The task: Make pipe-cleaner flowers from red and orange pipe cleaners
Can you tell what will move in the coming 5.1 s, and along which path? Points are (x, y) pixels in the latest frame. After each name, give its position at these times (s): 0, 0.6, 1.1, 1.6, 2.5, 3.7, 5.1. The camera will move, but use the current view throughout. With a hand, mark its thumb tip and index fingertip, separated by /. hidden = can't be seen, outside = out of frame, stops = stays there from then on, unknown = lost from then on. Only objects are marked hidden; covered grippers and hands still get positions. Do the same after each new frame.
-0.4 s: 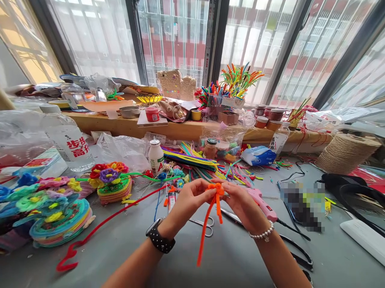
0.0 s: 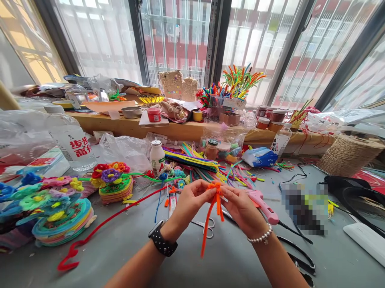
left hand: (219, 190)/(216, 192) (212, 184)/(210, 185) (212, 188)/(213, 182) (215, 192)/(214, 194) (215, 192)/(210, 187) (218, 187)/(219, 199) (216, 189)/(213, 202)
right hand: (222, 189)/(217, 190) (218, 188)/(216, 187) (220, 190)/(214, 190) (215, 191)/(214, 199) (217, 189)/(218, 201) (223, 188)/(226, 202) (219, 190)/(217, 201)

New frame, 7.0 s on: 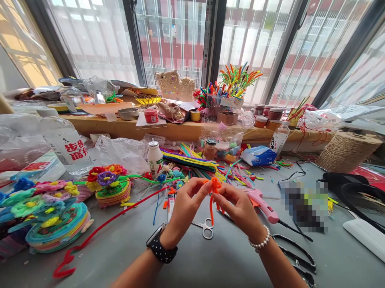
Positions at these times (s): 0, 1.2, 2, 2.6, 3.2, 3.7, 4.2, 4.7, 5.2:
orange pipe-cleaner flower: (214, 186) (210, 187) (206, 185) (207, 189) (211, 194) (215, 190) (214, 193) (218, 188) (218, 188)
left hand: (211, 185)/(213, 187) (211, 186)/(213, 184) (213, 188)/(213, 187) (213, 197)/(212, 187) (217, 204)/(214, 204) (214, 190)/(214, 199) (211, 189)/(208, 203) (215, 193)/(215, 199) (212, 191)/(214, 195)
right hand: (213, 197)/(217, 205) (213, 196)/(214, 200) (210, 196)/(210, 199) (216, 189)/(214, 190) (214, 193)/(212, 193) (217, 187)/(215, 196) (214, 192)/(214, 202) (219, 186)/(218, 193) (220, 188)/(216, 192)

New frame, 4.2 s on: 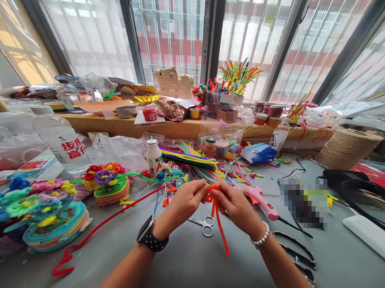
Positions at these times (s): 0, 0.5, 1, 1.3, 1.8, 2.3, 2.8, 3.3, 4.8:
orange pipe-cleaner flower: (214, 191) (218, 186) (218, 186) (218, 187) (213, 183) (218, 186) (218, 184) (216, 186) (209, 194)
left hand: (210, 187)/(207, 201) (214, 191)/(214, 197) (211, 189)/(214, 193) (214, 191)/(214, 193) (213, 187)/(208, 182) (216, 194)/(214, 192) (216, 190)/(217, 194) (213, 189)/(214, 191) (209, 190)/(208, 191)
right hand: (213, 190)/(213, 200) (219, 184)/(218, 191) (219, 185)/(215, 190) (219, 186)/(218, 194) (216, 192)/(215, 194) (219, 184)/(216, 192) (220, 181)/(211, 187) (217, 184)/(214, 196) (209, 195)/(213, 189)

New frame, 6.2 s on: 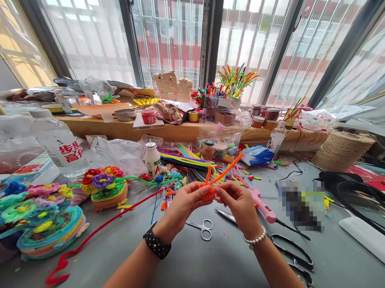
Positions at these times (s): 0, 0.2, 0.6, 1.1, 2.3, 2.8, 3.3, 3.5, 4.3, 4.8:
left hand: (209, 188)/(212, 190) (211, 189)/(215, 187) (214, 194)/(216, 193) (209, 189)/(207, 187) (212, 193)/(208, 188) (209, 189)/(204, 185) (206, 187)/(203, 185) (206, 187)/(203, 184) (208, 189)/(203, 183) (210, 190)/(208, 186)
right hand: (216, 190)/(216, 193) (220, 186)/(217, 188) (223, 183)/(221, 189) (228, 180)/(222, 183) (220, 186)/(223, 187) (216, 190)/(214, 181) (217, 194)/(207, 190) (218, 193)/(208, 188) (216, 189)/(214, 192) (214, 190)/(213, 194)

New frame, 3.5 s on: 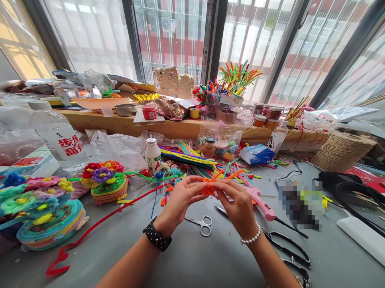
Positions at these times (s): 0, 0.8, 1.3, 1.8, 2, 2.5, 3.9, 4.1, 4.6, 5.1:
left hand: (206, 183)/(203, 180) (208, 185)/(203, 179) (210, 186)/(209, 182) (210, 188)/(211, 185) (211, 188)/(212, 185) (209, 187)/(209, 183) (205, 192)/(213, 190) (207, 194)/(217, 191) (210, 189)/(209, 188) (209, 190)/(211, 189)
right hand: (219, 189)/(208, 184) (216, 186)/(214, 188) (215, 187)/(213, 190) (216, 186)/(215, 192) (216, 186)/(214, 192) (217, 185)/(214, 191) (211, 189)/(211, 193) (213, 190)/(213, 194) (217, 192)/(209, 188) (213, 191)/(212, 194)

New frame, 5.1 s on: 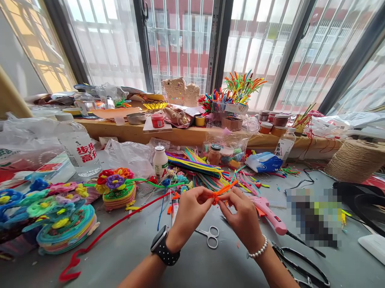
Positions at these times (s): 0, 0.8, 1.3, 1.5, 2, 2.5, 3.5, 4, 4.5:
orange pipe-cleaner flower: (215, 198) (218, 198) (218, 199) (217, 198) (216, 199) (216, 201) (217, 200) (217, 208) (212, 194)
left hand: (216, 199)/(218, 198) (218, 199)/(217, 199) (220, 199)/(217, 198) (218, 198)/(217, 196) (219, 198)/(220, 196) (220, 194)/(217, 203) (220, 194)/(221, 208) (221, 204)/(220, 218) (216, 194)/(218, 198)
right hand: (220, 200)/(219, 203) (224, 195)/(227, 204) (222, 198)/(223, 207) (221, 198)/(220, 201) (221, 197)/(221, 204) (223, 195)/(221, 205) (222, 196)/(215, 200) (230, 200)/(224, 197) (232, 192)/(222, 199)

